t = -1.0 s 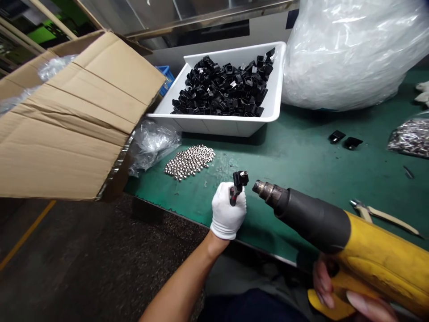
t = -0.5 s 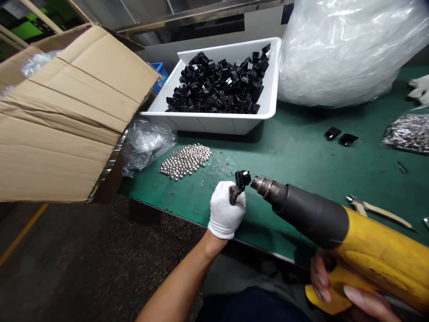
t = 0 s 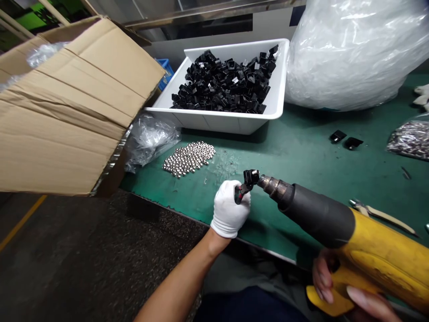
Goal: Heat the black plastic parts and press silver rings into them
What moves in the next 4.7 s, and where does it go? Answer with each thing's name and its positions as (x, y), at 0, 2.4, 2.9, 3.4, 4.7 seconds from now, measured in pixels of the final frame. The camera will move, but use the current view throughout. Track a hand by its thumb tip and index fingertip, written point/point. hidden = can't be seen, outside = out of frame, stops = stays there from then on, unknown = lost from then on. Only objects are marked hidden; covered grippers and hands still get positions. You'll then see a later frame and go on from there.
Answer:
yellow and black heat gun: (352, 233) hidden (388, 243) (384, 243) (375, 253)
black plastic part: (251, 177) (261, 179) stops
silver ring insert: (255, 173) (267, 174) stops

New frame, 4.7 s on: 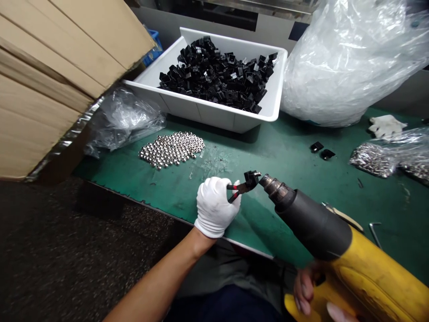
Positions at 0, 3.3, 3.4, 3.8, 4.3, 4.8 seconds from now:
red and black pliers: (239, 189) (237, 211) (239, 218) (242, 219) (245, 221) (248, 220)
black plastic part: (251, 179) (250, 200) (252, 208) (254, 213) (258, 215) (262, 213)
metal hex key: (375, 235) hidden (358, 225) (332, 228) (328, 227) (327, 223)
silver ring insert: (257, 174) (255, 197) (257, 205) (259, 211) (264, 213) (268, 210)
left hand: (237, 188)/(229, 188) (239, 212)/(238, 215) (239, 216)/(240, 215) (240, 217)/(242, 216) (241, 218)/(243, 217) (244, 216)/(245, 215)

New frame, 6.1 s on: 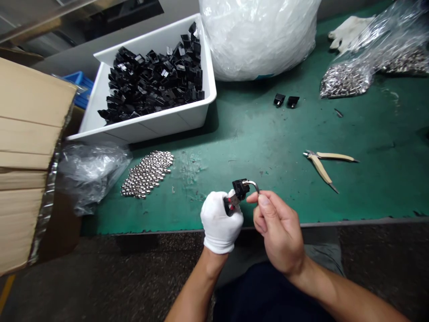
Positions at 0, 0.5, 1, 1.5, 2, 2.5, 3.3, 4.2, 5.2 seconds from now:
red and black pliers: (232, 203) (230, 200) (230, 201) (232, 201) (233, 202) (235, 206) (234, 210) (239, 217) (235, 219)
black plastic part: (241, 188) (236, 185) (235, 185) (238, 186) (241, 189) (244, 195) (246, 200) (255, 212) (250, 213)
metal hex key: (257, 188) (252, 187) (253, 187) (253, 187) (260, 190) (263, 193) (266, 196) (279, 204) (273, 203)
silver ring insert: (245, 182) (241, 180) (239, 180) (242, 181) (246, 184) (249, 189) (251, 194) (264, 209) (265, 216)
left hand: (229, 201)/(229, 206) (227, 199)/(227, 205) (232, 198)/(228, 204) (229, 201)/(229, 205) (230, 202)/(230, 206) (231, 205)/(231, 208) (231, 208)/(231, 212) (237, 210)/(233, 214) (233, 213)/(234, 214)

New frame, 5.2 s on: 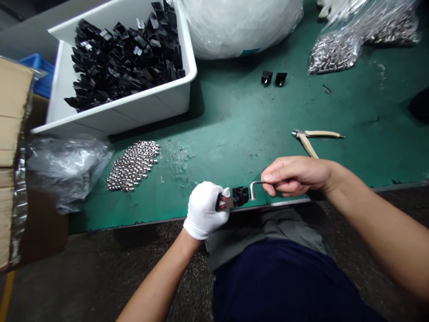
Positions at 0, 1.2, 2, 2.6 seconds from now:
red and black pliers: (225, 203) (161, 233) (150, 240) (148, 229)
black plastic part: (240, 196) (164, 218) (151, 227) (147, 215)
metal hex key: (260, 182) (169, 178) (137, 188) (132, 183)
silver ring insert: (253, 196) (154, 180) hidden hidden
left hand: (224, 197)/(224, 198) (164, 225)/(162, 226) (153, 232)/(148, 230) (150, 225)/(147, 221)
right hand: (266, 181)/(273, 195) (173, 177)/(171, 186) (138, 190)/(147, 197) (135, 186)/(148, 193)

